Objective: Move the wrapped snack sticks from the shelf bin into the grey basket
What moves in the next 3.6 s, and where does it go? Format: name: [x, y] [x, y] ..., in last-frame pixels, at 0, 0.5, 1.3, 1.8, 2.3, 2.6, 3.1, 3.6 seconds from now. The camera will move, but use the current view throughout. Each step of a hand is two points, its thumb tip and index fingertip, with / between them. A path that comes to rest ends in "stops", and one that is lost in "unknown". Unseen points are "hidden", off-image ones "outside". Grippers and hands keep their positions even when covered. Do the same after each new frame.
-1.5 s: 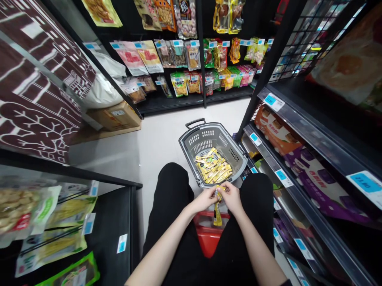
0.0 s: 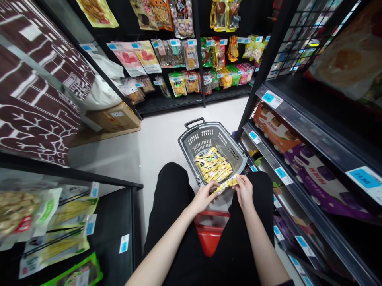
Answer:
bunch of yellow wrapped snack sticks: [224, 188] [225, 183] [224, 190] [222, 193] [225, 197] [231, 195] [231, 195] [229, 184]
left hand: [221, 192]/[220, 188] [216, 187]/[218, 188] [222, 191]/[221, 196] [225, 193]/[218, 198] [226, 211]/[229, 201] [224, 220]/[233, 202] [224, 218]/[233, 203] [224, 206]/[227, 199]
right hand: [237, 176]/[237, 178] [235, 176]/[236, 179] [234, 176]/[233, 178] [227, 180]/[226, 176] [234, 178]/[232, 179] [242, 176]/[238, 176] [242, 175]/[237, 177] [227, 181]/[227, 182]

